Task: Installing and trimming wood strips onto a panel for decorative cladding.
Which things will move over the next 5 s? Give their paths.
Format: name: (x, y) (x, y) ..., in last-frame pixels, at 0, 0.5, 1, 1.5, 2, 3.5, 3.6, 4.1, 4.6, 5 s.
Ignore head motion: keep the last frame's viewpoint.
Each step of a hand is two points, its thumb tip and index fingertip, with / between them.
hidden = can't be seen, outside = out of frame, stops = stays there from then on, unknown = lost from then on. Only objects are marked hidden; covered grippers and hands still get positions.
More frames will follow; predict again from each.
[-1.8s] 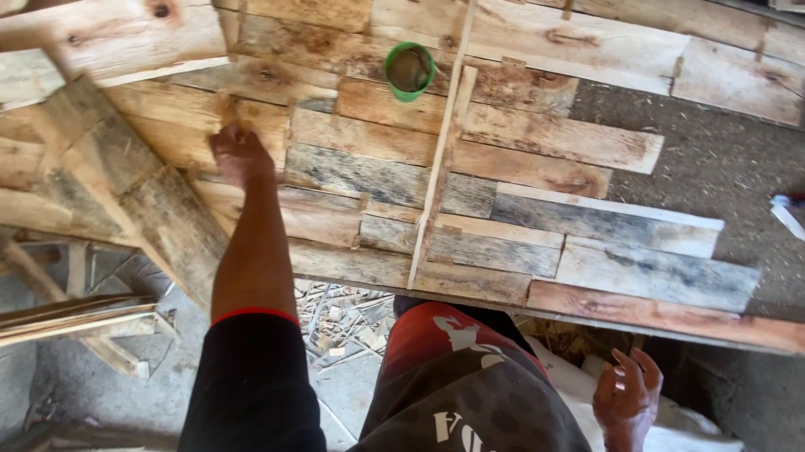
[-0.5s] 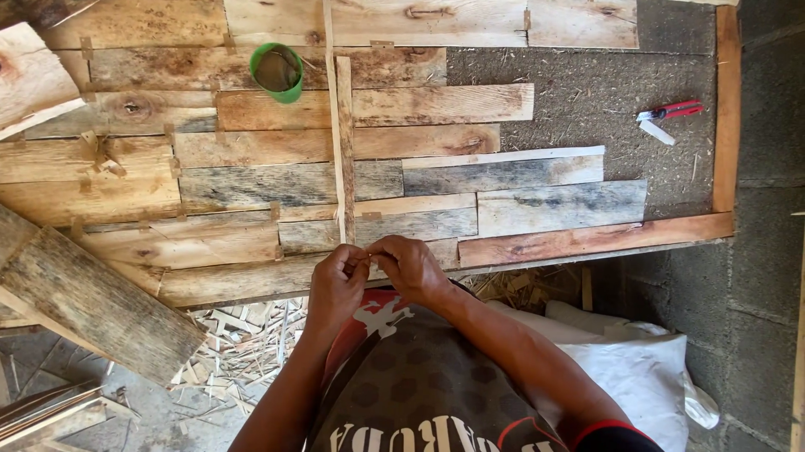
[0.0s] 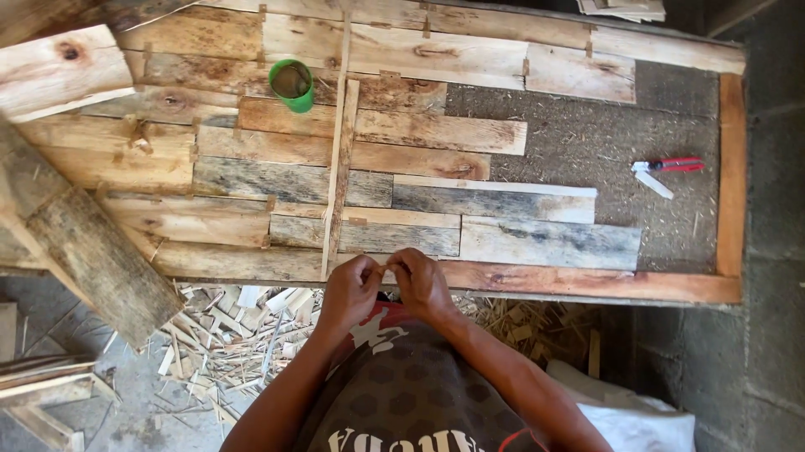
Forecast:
green cup with sponge: (292, 85) (292, 85) (300, 53) (330, 60) (429, 123) (393, 157) stops
pair of long thin wood strips: (341, 151) (341, 151) (341, 151) (341, 151) (341, 151) (306, 162) (260, 180) (96, 294) outside (214, 412)
small brown tape piece: (382, 267) (453, 276) (465, 286) (461, 291) (461, 286) (440, 285) (428, 287) (396, 298) (383, 298) (373, 296)
left hand: (380, 267)/(377, 275) (311, 134)/(291, 115) (317, 78)/(266, 14) (350, 83)/(303, 11) (431, 145)/(419, 77) (301, 206)/(306, 206) (273, 228)/(276, 226) (180, 313)/(173, 321) (152, 448)/(143, 447) (200, 424)/(206, 449)
right hand: (396, 262)/(392, 267) (464, 280)/(461, 278) (468, 292)/(467, 289) (469, 295)/(468, 293) (467, 290)/(466, 289) (449, 290)/(448, 289) (438, 292)/(436, 290) (405, 300)/(403, 298) (393, 299)/(391, 297) (382, 297)/(382, 295)

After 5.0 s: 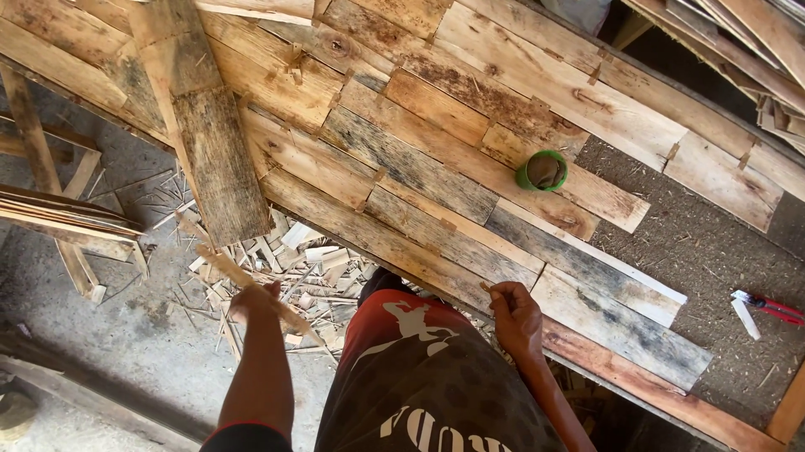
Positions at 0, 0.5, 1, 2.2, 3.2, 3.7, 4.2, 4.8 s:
pair of long thin wood strips: (255, 291) (195, 255) (173, 45) (283, 78) stops
small brown tape piece: (485, 288) (474, 275) (478, 265) (620, 207) (625, 212) (648, 215) (639, 206) (627, 202)
left hand: (241, 294)/(234, 318) (183, 241)/(190, 250) (174, 100)/(173, 104) (491, 109)/(492, 102) (629, 205)/(599, 185) (648, 204)/(644, 181) (632, 199)/(635, 179) (623, 196)/(627, 186)
right hand: (494, 293)/(494, 291) (481, 282)/(481, 280) (485, 272)/(485, 269) (628, 218)/(628, 213) (631, 227)/(648, 229) (651, 219)/(674, 222) (649, 213)/(674, 214) (646, 213)/(656, 219)

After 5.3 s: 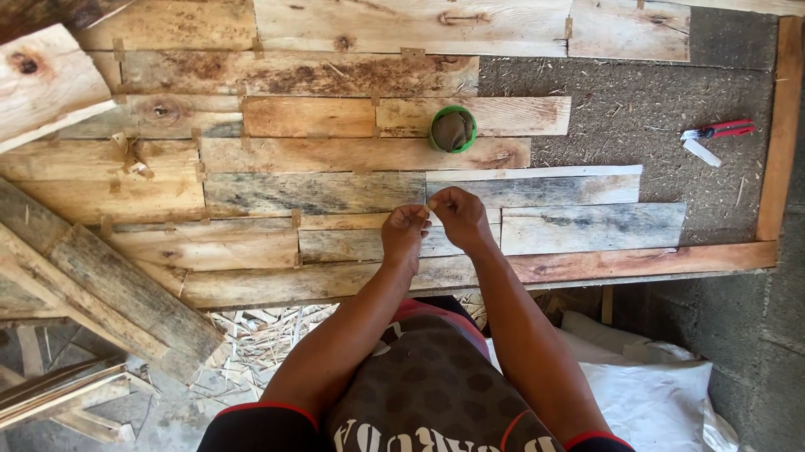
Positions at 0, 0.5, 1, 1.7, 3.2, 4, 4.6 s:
small brown tape piece: (426, 208) (437, 218) (436, 220) (437, 221) (434, 209) (403, 227) (403, 227)
left hand: (425, 210)/(424, 211) (428, 260)/(428, 238) (445, 259)/(434, 228) (451, 256)/(436, 227) (452, 256)/(439, 225) (402, 275)/(383, 241) (117, 281)/(113, 272)
right hand: (433, 203)/(433, 203) (439, 221)/(442, 221) (440, 213)/(443, 212) (439, 215)/(446, 212) (435, 204)/(454, 198) (414, 267)/(409, 229) (410, 290)/(417, 261)

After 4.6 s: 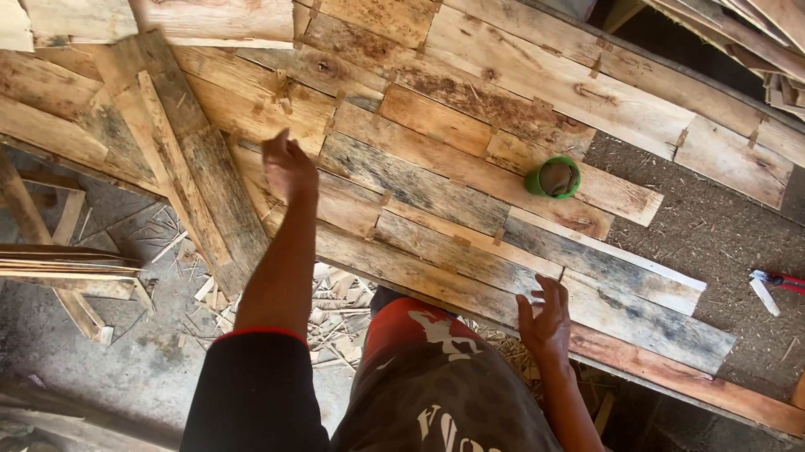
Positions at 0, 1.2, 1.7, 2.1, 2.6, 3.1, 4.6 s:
small brown tape piece: hidden (415, 166) (568, 208) (620, 194) (622, 188) (637, 181) (571, 224)
left hand: (290, 140)/(290, 131) (415, 164)/(419, 164) (568, 205)/(568, 203) (622, 192)/(617, 189) (624, 188)/(589, 168) (624, 166)/(618, 145) (564, 223)/(565, 221)
right hand: (518, 298)/(539, 277) (488, 237)/(492, 227) (573, 213)/(573, 212) (623, 199)/(627, 200) (628, 196)/(647, 204) (641, 191)/(669, 183) (575, 224)/(574, 224)

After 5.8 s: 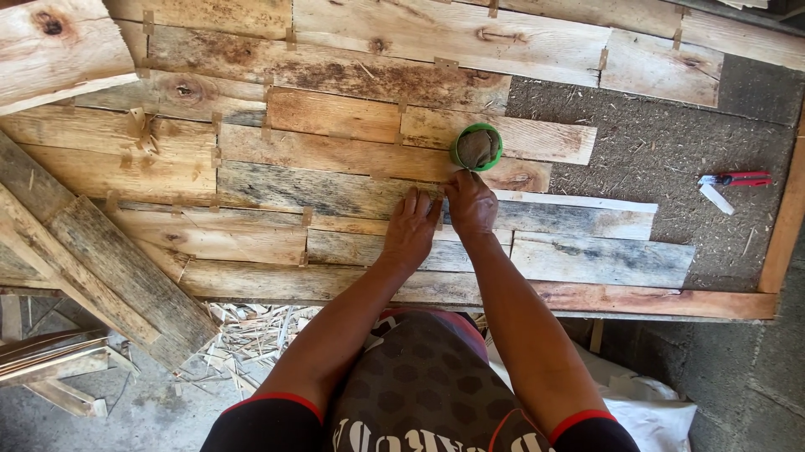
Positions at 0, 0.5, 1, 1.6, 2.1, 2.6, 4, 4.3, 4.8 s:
left hand: (425, 222)/(437, 195) (422, 222)/(437, 192) (422, 221)/(436, 193) (417, 218)/(423, 201) (415, 214)/(419, 203) (411, 212)/(418, 202) (406, 204)/(447, 165) (406, 193)/(441, 158) (403, 194)/(444, 163)
right hand: (444, 185)/(453, 185) (443, 179)/(452, 181) (442, 177)/(450, 180) (450, 203)/(456, 177) (424, 220)/(440, 184) (433, 214)/(447, 174) (433, 226)/(442, 187) (446, 225)/(458, 184) (435, 227)/(443, 188)

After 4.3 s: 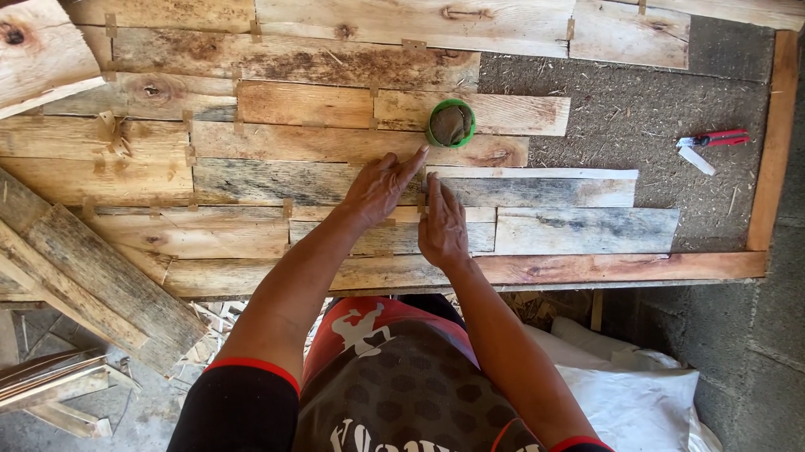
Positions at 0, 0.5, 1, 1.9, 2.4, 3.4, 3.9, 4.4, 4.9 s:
small brown tape piece: hidden hidden hidden hidden hidden (353, 189) (457, 159) (478, 141) (468, 140)
left hand: (388, 185)/(421, 148) (384, 186)/(424, 154) (365, 184)/(363, 158) (133, 204)/(120, 171) (122, 184)/(118, 181) (351, 188)/(356, 189) (451, 162)/(456, 153) (461, 150)/(466, 124) (474, 140)/(438, 130)
right hand: (427, 216)/(438, 175) (416, 218)/(423, 179) (450, 255)/(460, 229) (436, 278)/(442, 252) (435, 272)/(443, 246) (399, 223)/(398, 200) (465, 168)/(463, 167) (492, 142)/(493, 136) (482, 148)/(498, 137)

